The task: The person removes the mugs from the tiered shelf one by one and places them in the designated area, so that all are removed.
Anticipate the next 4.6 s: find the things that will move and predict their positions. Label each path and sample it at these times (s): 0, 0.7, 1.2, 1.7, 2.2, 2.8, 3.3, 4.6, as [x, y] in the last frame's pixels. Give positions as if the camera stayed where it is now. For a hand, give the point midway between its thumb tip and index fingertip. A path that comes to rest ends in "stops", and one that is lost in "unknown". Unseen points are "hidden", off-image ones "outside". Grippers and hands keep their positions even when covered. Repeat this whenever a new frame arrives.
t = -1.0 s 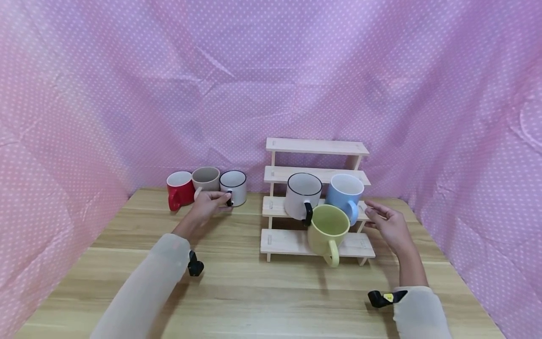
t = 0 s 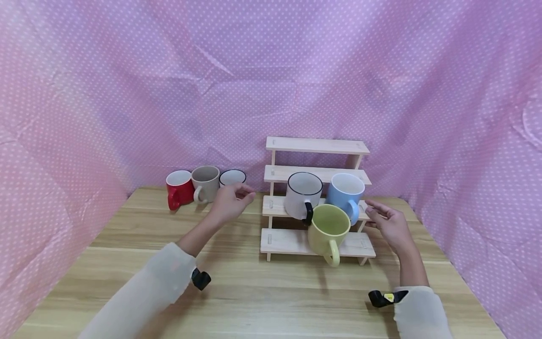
large white mug with black rim and handle: [303, 196] [303, 196] [303, 196] [303, 196] [304, 195] [302, 196] [301, 197] [244, 189]
left hand: [251, 195] [284, 211] [303, 223] [311, 221] [311, 220] [304, 216] [299, 214] [229, 205]

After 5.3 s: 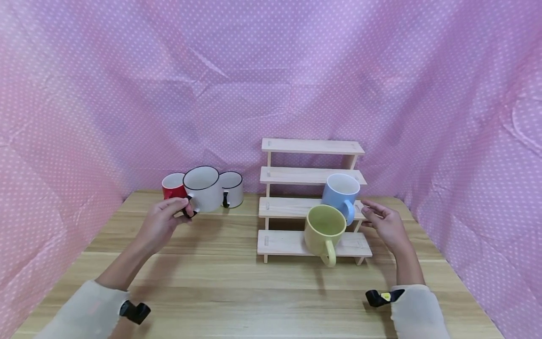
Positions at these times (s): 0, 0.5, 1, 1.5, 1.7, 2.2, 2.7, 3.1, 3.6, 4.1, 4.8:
large white mug with black rim and handle: [202, 189] [189, 200] [180, 217] [165, 218] [159, 218] [157, 217] stops
left hand: [185, 207] [170, 217] [160, 230] [144, 233] [138, 232] [137, 232] [138, 234] [139, 235] [126, 218] [150, 203] [200, 198]

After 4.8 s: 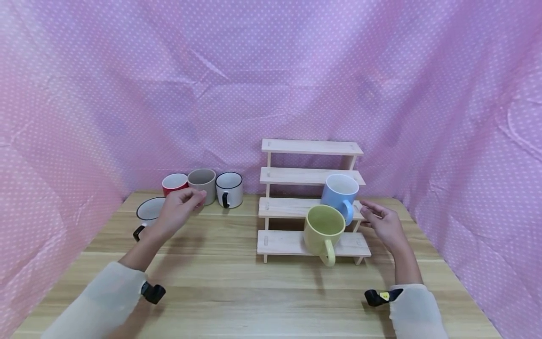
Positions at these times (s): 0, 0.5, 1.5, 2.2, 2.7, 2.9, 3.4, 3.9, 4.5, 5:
left hand: [200, 198] [227, 198] [292, 196] [336, 208] [348, 216] [347, 215] [352, 215] [357, 217] [360, 215] [360, 209]

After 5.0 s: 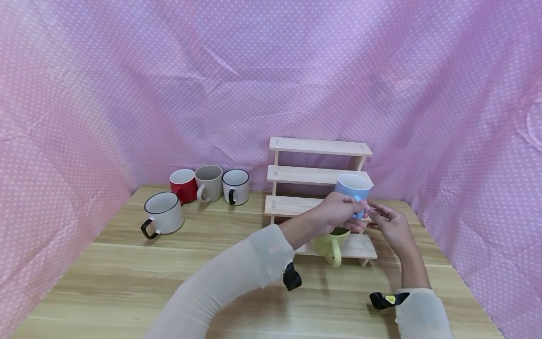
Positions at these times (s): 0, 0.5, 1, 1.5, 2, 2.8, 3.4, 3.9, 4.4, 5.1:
light blue mug: [352, 195] [359, 197] [370, 189] [369, 174] [351, 168] [300, 158] [263, 155] [235, 163] [217, 174] [209, 196]
left hand: [368, 210] [367, 209] [370, 204] [363, 190] [343, 182] [287, 171] [248, 169] [218, 174] [200, 185] [192, 205]

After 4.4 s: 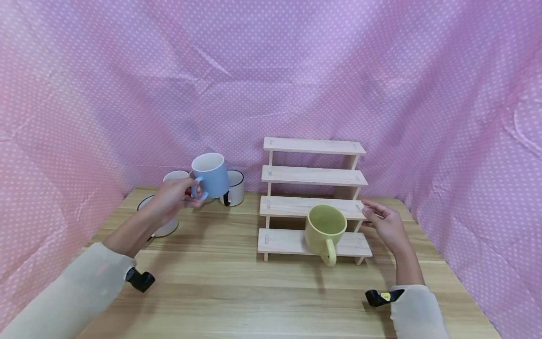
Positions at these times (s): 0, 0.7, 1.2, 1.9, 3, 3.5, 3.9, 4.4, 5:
light blue mug: [210, 175] [202, 198] [197, 211] [191, 214] stops
left hand: [194, 188] [186, 208] [182, 222] [176, 228] [172, 230] [168, 220] [192, 215] [235, 220] [279, 238]

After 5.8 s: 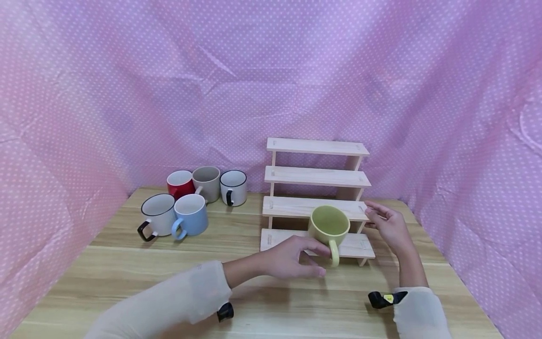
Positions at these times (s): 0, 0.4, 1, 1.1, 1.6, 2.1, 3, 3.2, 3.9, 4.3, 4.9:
yellow-green mug: [328, 231] [328, 231] [329, 231] [328, 231] [323, 231] [320, 231] [280, 226] [270, 223] [236, 207] [230, 208] [226, 211]
left hand: [328, 268] [333, 271] [330, 261] [327, 260] [310, 252] [299, 246] [252, 243] [242, 240] [212, 227] [213, 225] [214, 230]

